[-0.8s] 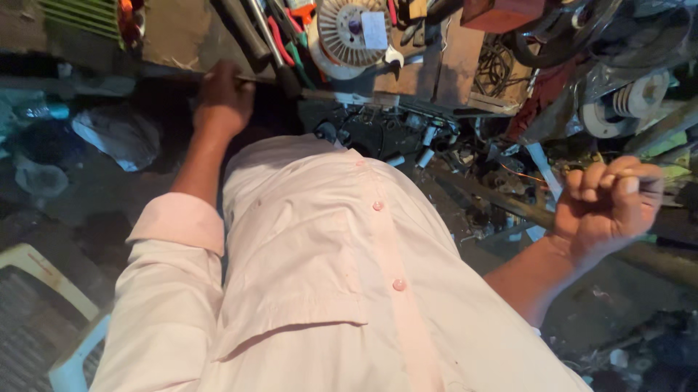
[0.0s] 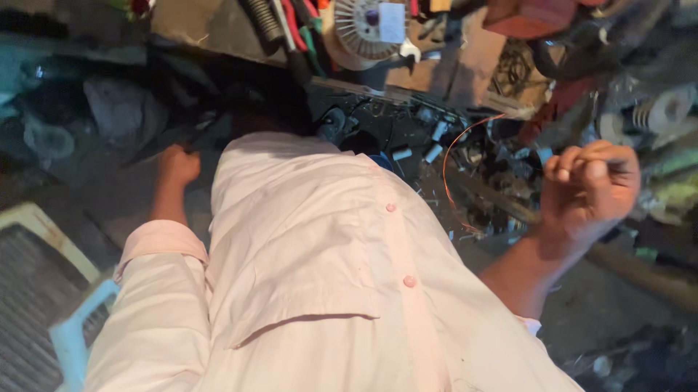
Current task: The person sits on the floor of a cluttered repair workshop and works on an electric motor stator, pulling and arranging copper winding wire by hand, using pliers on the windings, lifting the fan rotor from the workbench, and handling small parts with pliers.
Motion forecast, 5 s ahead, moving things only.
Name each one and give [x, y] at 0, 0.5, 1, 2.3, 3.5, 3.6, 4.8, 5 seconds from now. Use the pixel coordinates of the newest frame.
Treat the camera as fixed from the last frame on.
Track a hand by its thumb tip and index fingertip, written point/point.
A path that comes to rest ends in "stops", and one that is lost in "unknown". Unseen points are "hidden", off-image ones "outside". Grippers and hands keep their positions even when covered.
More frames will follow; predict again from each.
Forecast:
white spool of copper wire: [364, 28] [364, 28] [347, 81] [244, 155] hidden hidden hidden hidden
thin copper wire strand: [447, 163] [446, 229] [445, 287] hidden [428, 311] [421, 303] [231, 80] outside
left hand: [202, 141]/[195, 141] [332, 30]/[326, 53] [312, 27]/[319, 50] [240, 158]/[231, 155] [232, 131]/[223, 130] [232, 133]/[229, 134] [80, 12]/[75, 14] outside
right hand: [595, 164]/[589, 172] [541, 193]/[532, 194] [527, 336]/[513, 337] unknown

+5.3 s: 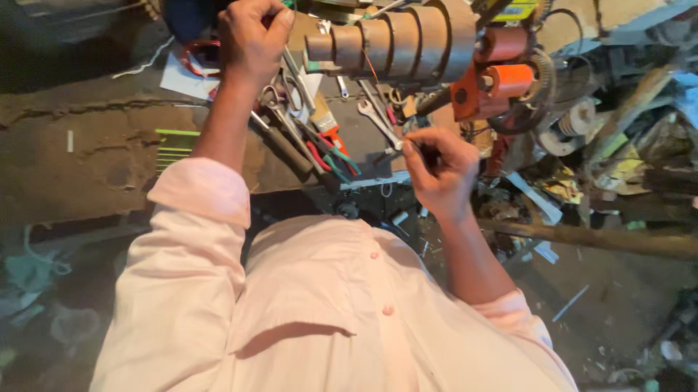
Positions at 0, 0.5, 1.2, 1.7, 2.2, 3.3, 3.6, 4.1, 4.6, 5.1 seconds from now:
thin copper wire strand: [371, 68] [362, 123] [350, 89] [359, 78] [367, 101] [342, 120] [354, 118] [349, 125] [323, 148] [312, 207]
left hand: [289, 13]/[283, 19] [331, 84]/[330, 88] [352, 98]/[349, 103] [347, 83]/[344, 85] [361, 86]/[364, 84] [341, 91]/[340, 93] [356, 90]/[357, 90] [347, 89]/[340, 77] [310, 178]/[314, 171] [322, 238]/[318, 228]
right hand: [406, 143]/[409, 143] [386, 156]/[392, 157] [366, 96]/[353, 76] [377, 93]/[375, 88] [368, 102]/[354, 94] [358, 137]/[352, 134] [354, 151]/[347, 151] [354, 164]/[346, 162] [478, 164]/[469, 144] [584, 16]/[572, 2]

